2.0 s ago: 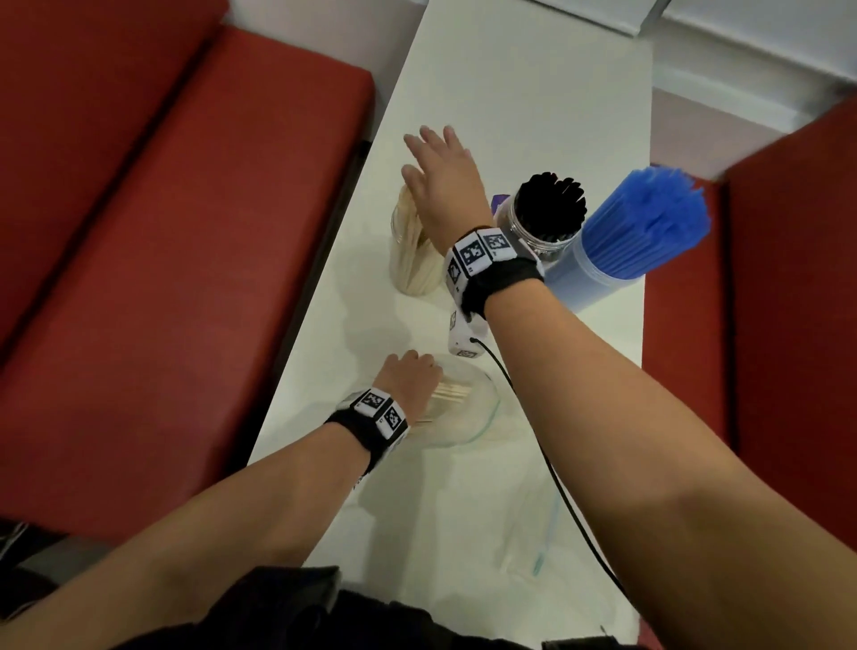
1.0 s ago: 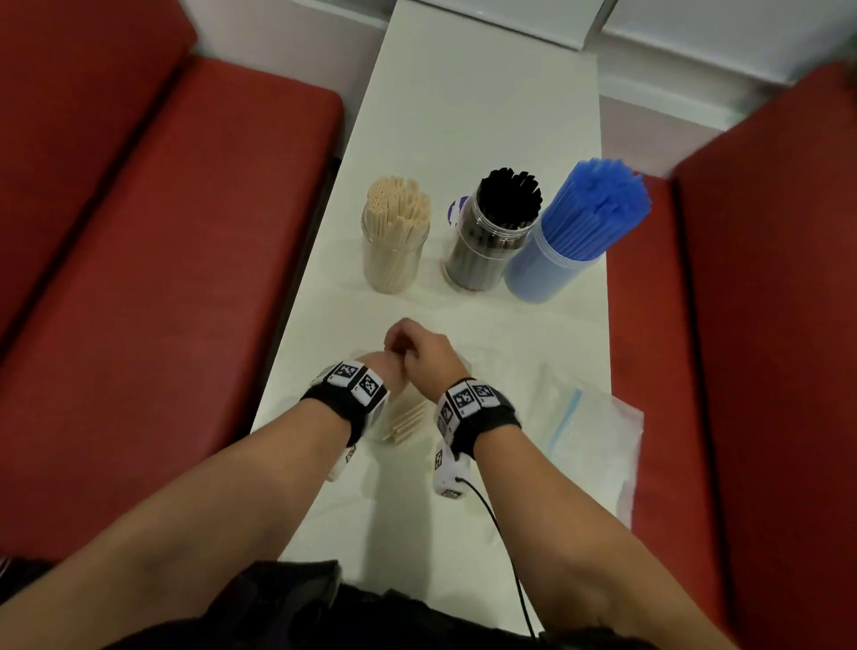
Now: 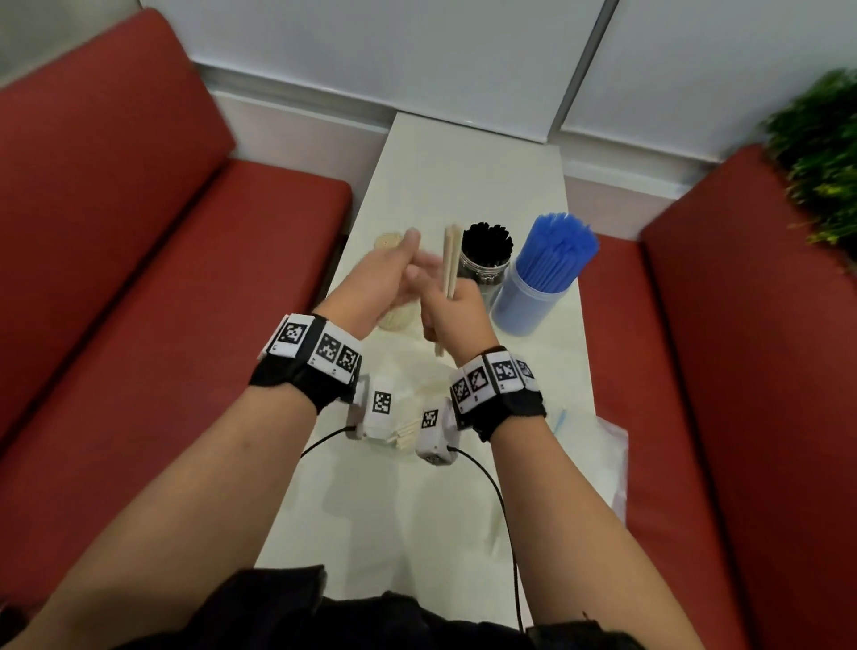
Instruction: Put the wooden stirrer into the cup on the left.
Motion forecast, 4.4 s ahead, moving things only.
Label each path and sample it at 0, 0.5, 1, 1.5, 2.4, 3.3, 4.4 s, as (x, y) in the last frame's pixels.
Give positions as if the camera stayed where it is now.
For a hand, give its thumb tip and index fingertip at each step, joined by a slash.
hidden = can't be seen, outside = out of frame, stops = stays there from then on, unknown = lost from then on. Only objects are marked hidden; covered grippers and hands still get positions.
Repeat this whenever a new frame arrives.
bunch of wooden stirrers: (449, 279) (454, 273) (417, 259) (408, 238) hidden hidden hidden
bunch of wooden stirrers: hidden hidden hidden hidden (432, 411) (416, 403) (451, 291)
clear zip bag with white label: (406, 422) (406, 422) (406, 422) (406, 422) (430, 407) (420, 413) (420, 413)
left hand: (419, 231)/(447, 266) (434, 318)/(429, 331) (382, 323)/(404, 341) (412, 390)/(415, 387) (417, 416)/(414, 413) (401, 395)/(398, 394) (422, 327)/(441, 355)
right hand: (408, 272)/(425, 315) (410, 259)/(428, 288) (414, 252)/(421, 256) (408, 219)/(413, 223) (378, 255)/(399, 223) (416, 412)/(405, 395) (414, 266)/(446, 294)

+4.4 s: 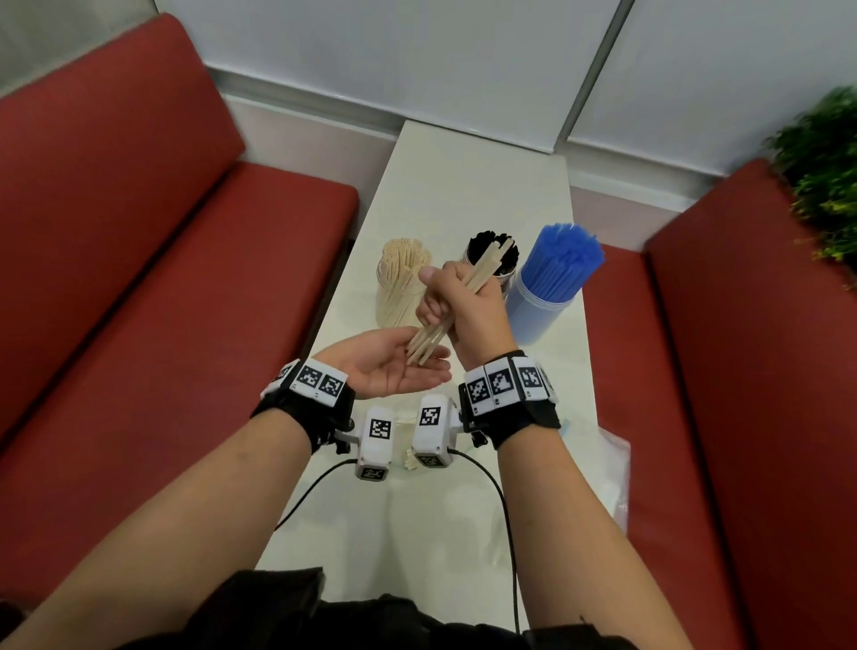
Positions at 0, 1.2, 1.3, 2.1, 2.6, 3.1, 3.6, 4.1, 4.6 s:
bunch of wooden stirrers: (459, 299) (422, 233) (424, 231) hidden hidden hidden hidden hidden hidden
bunch of wooden stirrers: hidden (428, 442) (428, 442) (437, 425) (437, 427) (434, 410) (429, 389) (423, 363) (462, 288)
clear zip bag with white label: (406, 442) (406, 442) (406, 442) (439, 411) (439, 417) (411, 448) stops
left hand: (428, 333)/(447, 362) (431, 417)/(433, 402) (430, 425)/(431, 408) (417, 431)/(417, 425) (423, 443)/(427, 416) (408, 410)/(411, 411) (407, 419)/(408, 417) (468, 334)/(428, 345) (413, 277)/(436, 316)
right hand: (423, 273)/(454, 302) (422, 217)/(426, 221) (425, 212)/(428, 217) (392, 253)/(391, 229) (379, 265)/(396, 231) (419, 389)/(400, 387) (415, 440)/(411, 413) (400, 368)/(419, 393) (416, 257)/(445, 291)

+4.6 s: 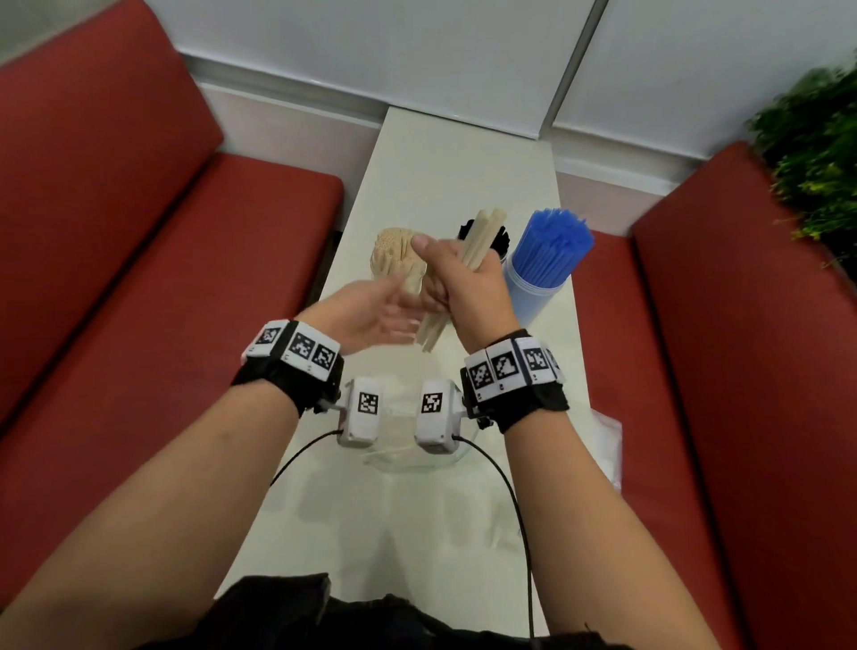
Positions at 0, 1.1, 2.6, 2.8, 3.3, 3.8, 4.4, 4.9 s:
bunch of wooden stirrers: (459, 275) (440, 383) (476, 220) (455, 234) (423, 255) (417, 229) (411, 245) hidden
clear zip bag with white label: (402, 436) (402, 436) (402, 436) (402, 436) (402, 436) (402, 436) (402, 436) (400, 355)
left hand: (407, 266)/(431, 304) (402, 434)/(401, 437) (399, 259)/(425, 296) (408, 282)/(430, 314) (409, 295)/(415, 309) (392, 289)/(408, 296) (397, 325)/(398, 330) (388, 347)/(386, 345)
right hand: (411, 245)/(442, 278) (414, 362)/(428, 385) (459, 186)/(445, 215) (435, 192)/(432, 220) (397, 229)/(406, 252) (408, 227)/(412, 231) (401, 242)/(405, 248) (368, 240)/(385, 215)

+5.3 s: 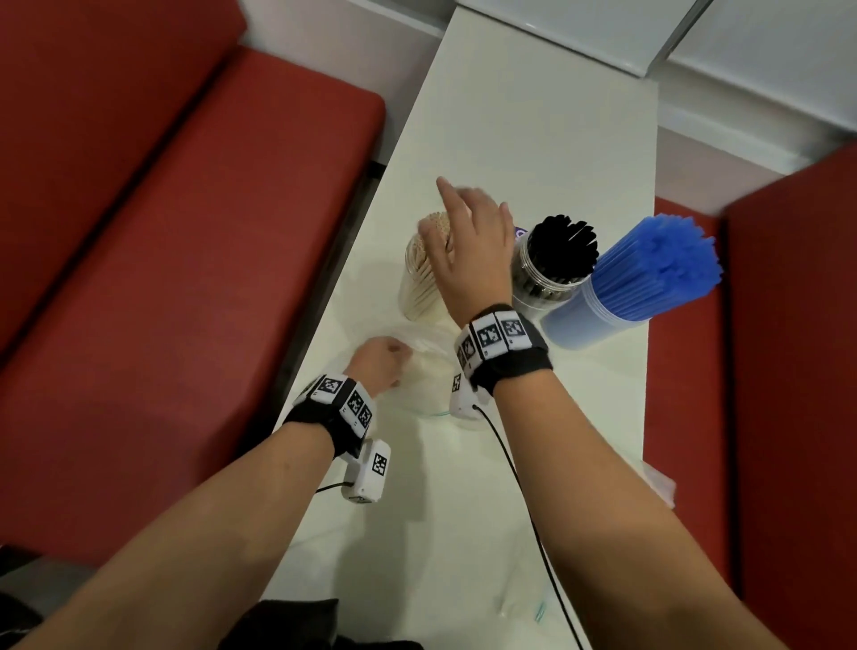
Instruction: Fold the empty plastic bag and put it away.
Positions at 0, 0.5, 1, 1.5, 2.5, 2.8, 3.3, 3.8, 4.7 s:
clear zip bag with white label: (423, 375) (436, 389) (473, 413) (497, 420) (565, 483) (567, 474) (588, 457) (599, 458) (572, 412)
left hand: (404, 352)/(409, 357) (409, 363)/(411, 365) (440, 360)/(462, 387) (440, 396)/(441, 389) (653, 472)/(644, 434) (548, 371)/(562, 366) (533, 369)/(555, 369) (507, 313)/(570, 327) (568, 460)/(529, 384)
right hand: (426, 224)/(441, 189) (482, 402)/(478, 404) (532, 441)/(533, 427) (600, 461)/(561, 429) (595, 446)/(562, 403) (642, 468)/(660, 396) (731, 447)/(729, 442) (807, 425)/(784, 437) (706, 444)/(731, 411)

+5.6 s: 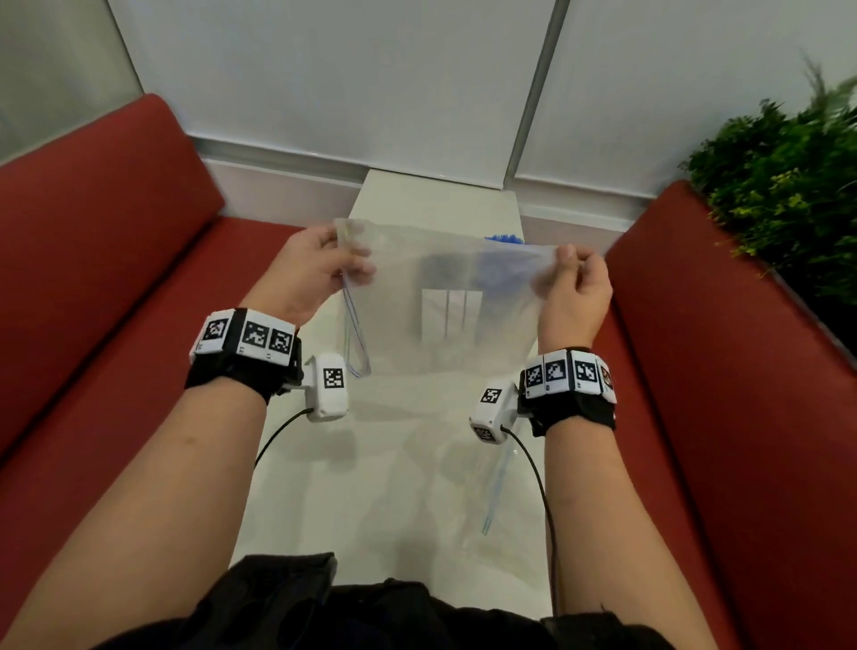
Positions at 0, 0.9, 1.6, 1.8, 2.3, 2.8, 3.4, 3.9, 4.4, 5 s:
clear zip bag with white label: (449, 303) (407, 343) (428, 357) (439, 307) (429, 339) (426, 342) (426, 318) (489, 350) (533, 473) (475, 415)
folded clear zip bag: (516, 509) (516, 509) (516, 509) (516, 509) (516, 509) (516, 509) (516, 509) (516, 509) (516, 509) (494, 423)
left hand: (359, 260)/(362, 237) (386, 213)/(382, 223) (362, 237)/(354, 246) (349, 228)/(370, 245) (372, 306)/(382, 293) (347, 259)/(365, 263) (422, 250)/(423, 212) (461, 333)/(455, 337) (508, 454)/(489, 431) (461, 421)/(469, 411)
right hand: (565, 250)/(552, 258) (519, 261)/(549, 245) (487, 293)/(491, 309) (505, 269)/(500, 276) (502, 319)/(494, 320) (533, 360)/(518, 348) (432, 344)/(436, 331) (513, 349)/(511, 349) (550, 482)/(577, 481) (495, 435)/(493, 427)

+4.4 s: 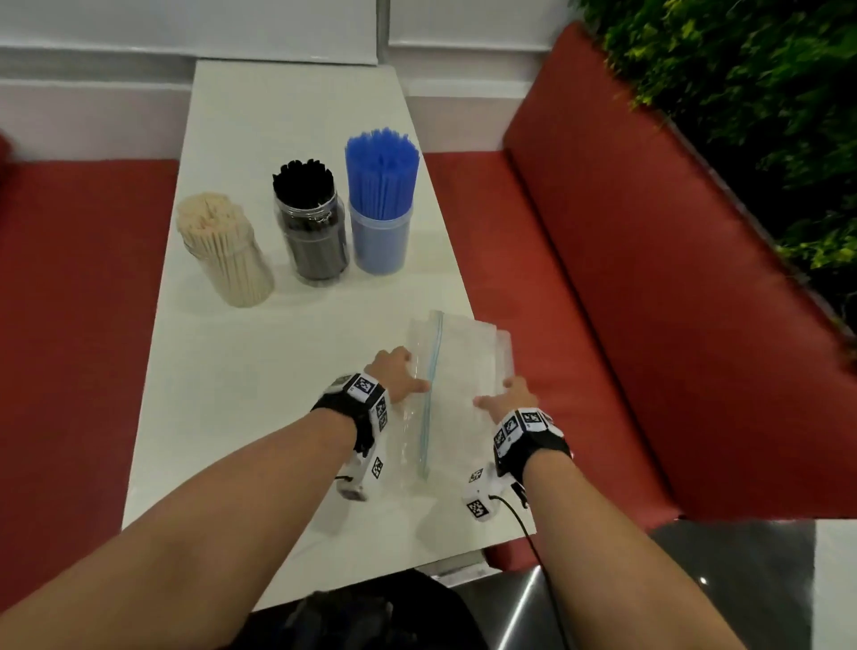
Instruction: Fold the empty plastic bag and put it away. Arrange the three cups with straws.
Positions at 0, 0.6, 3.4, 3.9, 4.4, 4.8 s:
clear zip bag with white label: (458, 395) (383, 357) hidden hidden hidden hidden
folded clear zip bag: (475, 409) (402, 365) hidden hidden hidden hidden
left hand: (428, 385)/(406, 364) (367, 370)/(376, 355) unknown
right hand: (476, 400)/(502, 389) (408, 374)/(408, 361) unknown

